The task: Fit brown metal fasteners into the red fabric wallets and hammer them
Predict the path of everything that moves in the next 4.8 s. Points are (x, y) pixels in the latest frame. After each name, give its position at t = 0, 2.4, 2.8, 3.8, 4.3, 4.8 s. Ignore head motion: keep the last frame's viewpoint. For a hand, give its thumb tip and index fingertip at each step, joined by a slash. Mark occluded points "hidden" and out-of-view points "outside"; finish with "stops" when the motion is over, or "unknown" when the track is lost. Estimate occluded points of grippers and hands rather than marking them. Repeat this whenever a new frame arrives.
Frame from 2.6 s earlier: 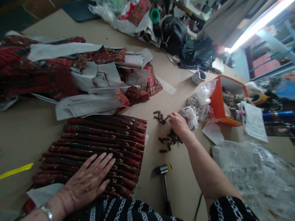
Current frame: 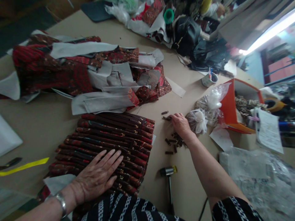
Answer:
pile of small brown metal fasteners: (174, 135) (171, 133) (172, 135) (169, 121) stops
right hand: (172, 120)/(169, 118) (164, 152)/(176, 128) (162, 152)/(173, 132) (162, 128)/(175, 114) (156, 146)/(170, 131) (126, 171)/(122, 166)

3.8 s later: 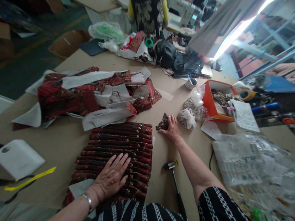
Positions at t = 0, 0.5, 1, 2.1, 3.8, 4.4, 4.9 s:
fanned stack of red fabric wallets: (115, 160) (115, 160) (115, 160) (110, 174) (111, 176) (97, 181) (59, 170)
left hand: (128, 176)/(130, 161) (126, 176)/(130, 162) (125, 167)/(126, 164) (82, 189)/(75, 168) (86, 184)/(83, 171) (68, 193)/(76, 182) (32, 157)/(36, 153)
right hand: (159, 131)/(168, 116) (156, 144)/(164, 129) (134, 176)/(130, 169) (132, 142)/(136, 127) (130, 155)/(135, 143) (117, 168)/(124, 153) (86, 140)/(92, 131)

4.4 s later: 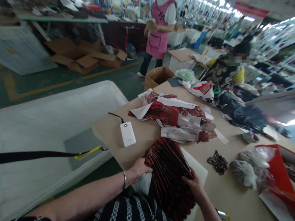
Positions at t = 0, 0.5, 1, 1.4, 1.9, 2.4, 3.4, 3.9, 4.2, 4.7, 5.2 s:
fanned stack of red fabric wallets: (168, 177) (147, 151) (152, 141) stops
white plastic board: (196, 172) (196, 172) (196, 172) (176, 189) (188, 189) (193, 198) stops
red patterned fabric wallet: (184, 134) (184, 134) (184, 134) (184, 134) (184, 134) (184, 134) (202, 213) (211, 206) (203, 201) (198, 175) (201, 172)
left hand: (151, 172)/(153, 167) (140, 136)/(139, 134) (155, 153)/(160, 147) (166, 180)/(167, 168) (175, 180)/(176, 172) (172, 174)/(176, 174) (193, 202)/(191, 198) (200, 196)/(197, 196) (199, 177)/(194, 176) (196, 178)/(197, 167) (196, 176)/(198, 167)
right hand: (183, 176)/(184, 166) (164, 141)/(166, 136) (185, 158)/(192, 151) (196, 198)/(199, 194) (206, 194)/(207, 188) (193, 135)/(193, 134) (205, 199)/(200, 190) (220, 210)/(218, 211) (212, 183)/(210, 185) (202, 161)/(201, 161) (197, 118)/(198, 116)

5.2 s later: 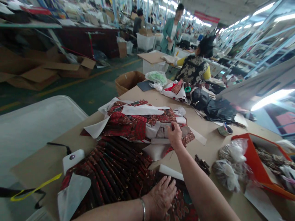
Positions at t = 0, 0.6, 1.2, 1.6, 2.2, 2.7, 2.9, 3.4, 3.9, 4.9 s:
red patterned fabric wallet: (180, 200) (178, 193) (172, 203) stops
red patterned fabric wallet: (144, 110) (139, 110) (140, 110) (156, 135) (172, 176) outside outside (175, 206) (176, 206) hidden
left hand: (174, 208)/(176, 189) (175, 208)/(176, 191) (154, 171)/(157, 172) (143, 136)/(145, 136) (159, 184)/(160, 185) outside outside (175, 182)/(172, 181) (176, 185)/(175, 182) (159, 192)/(160, 190)
right hand: (168, 126)/(169, 123) (153, 112)/(153, 112) (148, 112)/(150, 111) (164, 122)/(156, 124) outside/(210, 217) outside outside (195, 192)/(194, 195) (192, 188)/(193, 192) (123, 119)/(122, 120)

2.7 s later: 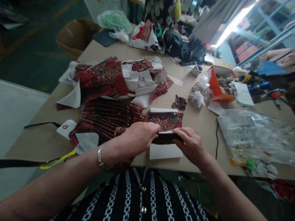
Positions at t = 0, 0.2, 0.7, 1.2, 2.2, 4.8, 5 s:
red patterned fabric wallet: (165, 138) (165, 150) (165, 127) (165, 126) hidden (165, 117) (165, 117)
red patterned fabric wallet: (97, 83) (97, 83) (97, 83) (97, 83) (97, 85) (137, 104) (145, 105)
left hand: (155, 135)/(154, 136) (157, 137)/(155, 140) (162, 115)/(159, 116) (162, 115)/(162, 115) (149, 115)/(149, 115) (132, 108)/(133, 110) (135, 110)/(137, 113)
right hand: (174, 139)/(172, 134) (180, 145)/(177, 141) (176, 116)/(176, 118) (174, 114)/(175, 117) (92, 77)/(93, 79) (162, 83)/(149, 73) (159, 110)/(154, 106)

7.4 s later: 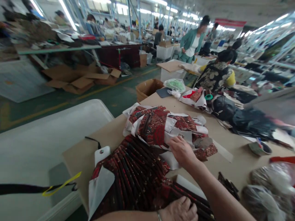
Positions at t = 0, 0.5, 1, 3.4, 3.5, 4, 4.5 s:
red patterned fabric wallet: (151, 126) (150, 131) (176, 152) (175, 207) outside hidden hidden
red patterned fabric wallet: hidden hidden (145, 128) (150, 130) (162, 133) outside outside
right hand: (171, 146)/(168, 148) (143, 123)/(143, 125) (190, 152)/(187, 154) (159, 135)/(160, 137) (173, 131)/(173, 131) (217, 200)/(217, 194) outside

